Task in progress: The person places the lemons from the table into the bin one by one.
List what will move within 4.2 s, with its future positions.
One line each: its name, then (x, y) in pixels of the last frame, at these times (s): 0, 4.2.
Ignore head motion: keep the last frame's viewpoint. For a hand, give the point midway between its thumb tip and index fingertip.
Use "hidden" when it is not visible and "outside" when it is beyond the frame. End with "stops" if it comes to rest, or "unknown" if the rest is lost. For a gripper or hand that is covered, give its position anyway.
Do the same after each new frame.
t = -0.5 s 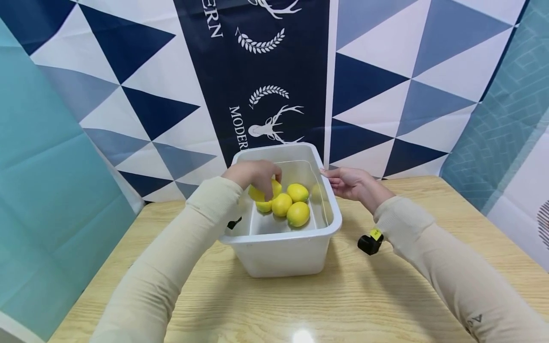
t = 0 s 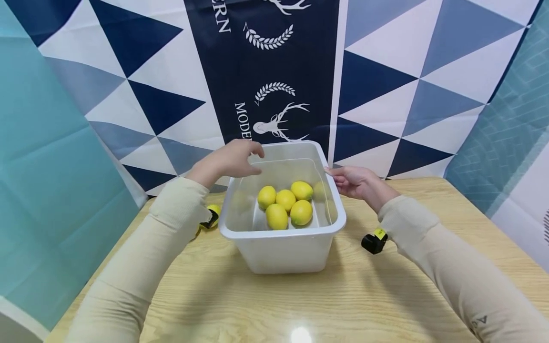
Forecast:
left hand: (271, 165) (244, 237)

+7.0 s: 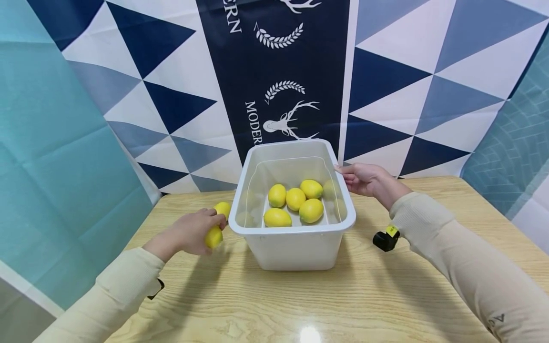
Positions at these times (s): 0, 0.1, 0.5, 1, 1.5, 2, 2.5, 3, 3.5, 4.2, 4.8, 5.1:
yellow lemon: (213, 237) (213, 236) (211, 230) (210, 222) (212, 219) (212, 218) (218, 207) (226, 196) (238, 183) (257, 172) (272, 170) (278, 169)
left hand: (223, 241) (223, 240) (222, 236) (222, 229) (223, 226) (222, 226) (229, 215) (238, 201) (250, 188) (271, 176) (286, 174) (292, 172)

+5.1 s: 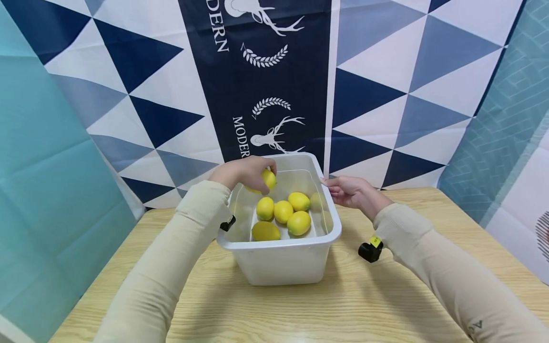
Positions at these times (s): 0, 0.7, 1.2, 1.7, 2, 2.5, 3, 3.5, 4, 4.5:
yellow lemon: (266, 180) (275, 224) stops
yellow lemon: (209, 230) (209, 230) (209, 230) (209, 230) (215, 222) hidden hidden hidden (216, 252) (214, 264)
left hand: (279, 184) (242, 178) (222, 197) (223, 213) (224, 218) (224, 217) (229, 226) (232, 240) (230, 250) (225, 266)

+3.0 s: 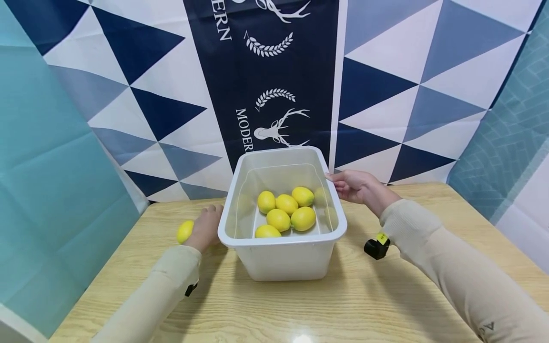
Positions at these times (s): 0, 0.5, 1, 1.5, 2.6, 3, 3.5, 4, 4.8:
yellow lemon: hidden hidden (218, 248) (215, 260) (210, 254) (208, 249) (205, 243) (203, 234) (205, 219)
left hand: (231, 221) (234, 235) (232, 246) (227, 262) (222, 256) (220, 251) (216, 247) (215, 238) (217, 222)

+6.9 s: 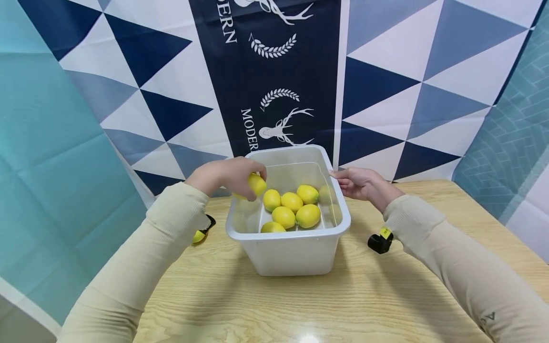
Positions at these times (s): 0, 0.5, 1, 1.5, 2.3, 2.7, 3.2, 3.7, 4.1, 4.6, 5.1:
yellow lemon: (255, 185) (271, 177) (273, 209) stops
yellow lemon: (198, 233) (198, 233) (198, 233) (198, 233) (198, 233) (198, 233) (198, 233) (199, 229) (200, 230) (206, 225) (209, 227)
left hand: (267, 190) (283, 181) (282, 174) (261, 163) (220, 181) (213, 192) (209, 207) (207, 223) (208, 225) (213, 224) (218, 228)

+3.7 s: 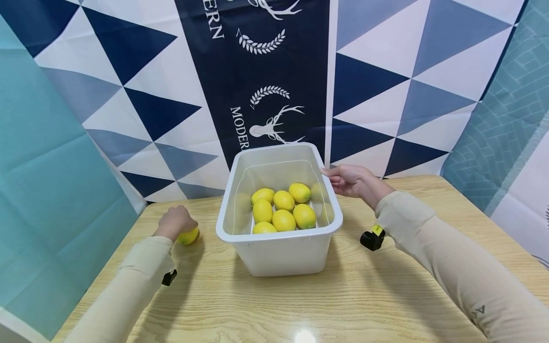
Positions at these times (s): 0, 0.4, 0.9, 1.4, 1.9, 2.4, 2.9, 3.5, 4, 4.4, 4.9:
yellow lemon: (188, 232) (189, 233) (195, 228) (198, 230) (200, 235) (204, 240) (207, 242) (203, 242) (202, 241) (199, 237) (198, 231)
left hand: (198, 224) (199, 226) (204, 225) (209, 229) (212, 235) (215, 242) (218, 244) (216, 245) (216, 243) (211, 240) (210, 235)

